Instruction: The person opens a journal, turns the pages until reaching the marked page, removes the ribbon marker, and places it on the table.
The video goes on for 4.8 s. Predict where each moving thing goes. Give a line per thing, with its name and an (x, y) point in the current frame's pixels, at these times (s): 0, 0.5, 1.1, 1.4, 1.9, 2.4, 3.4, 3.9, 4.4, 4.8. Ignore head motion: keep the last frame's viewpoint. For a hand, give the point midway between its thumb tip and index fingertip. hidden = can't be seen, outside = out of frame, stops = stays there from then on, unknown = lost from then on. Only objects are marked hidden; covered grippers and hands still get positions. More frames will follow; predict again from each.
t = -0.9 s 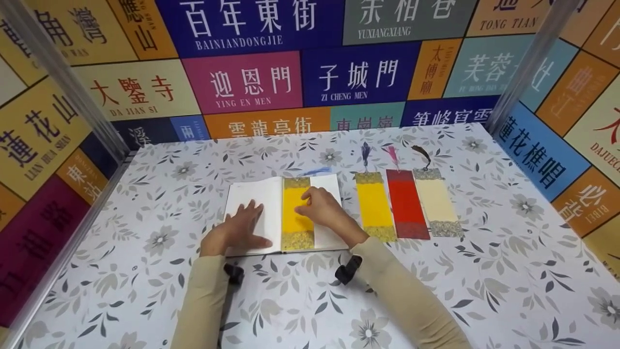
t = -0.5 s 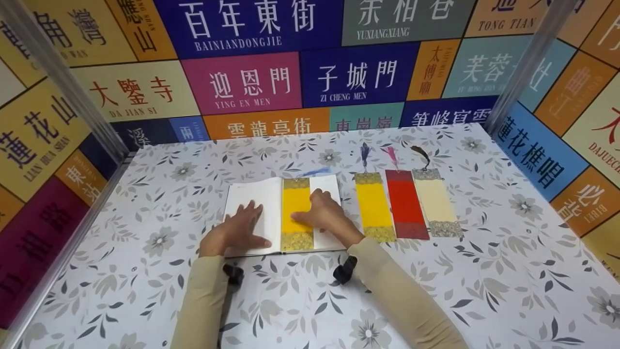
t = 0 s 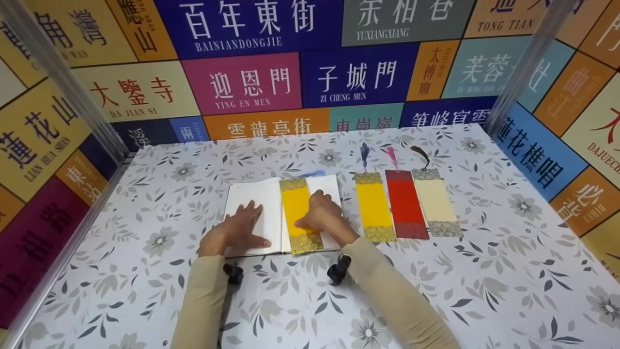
yellow bookmark with light blue tassel: (300, 214) (302, 213) (337, 191) (357, 178) (391, 158) (420, 147) (460, 168) (473, 187) (473, 198) (473, 198)
right hand: (311, 207) (314, 206) (350, 177) (372, 168) (411, 150) (439, 142) (482, 166) (496, 184) (492, 198) (490, 201)

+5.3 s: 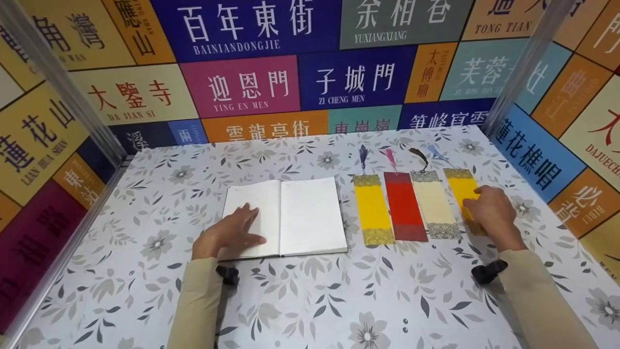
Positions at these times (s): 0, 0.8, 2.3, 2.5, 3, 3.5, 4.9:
black journal with white pages: (280, 217) (280, 216) (281, 216) (282, 216) (284, 215) (304, 213) hidden
left hand: (267, 219) (233, 202) (233, 225) (232, 219) (248, 185) (294, 187) unknown
right hand: (476, 193) (389, 189) (342, 206) (343, 206) (344, 205) (349, 189) unknown

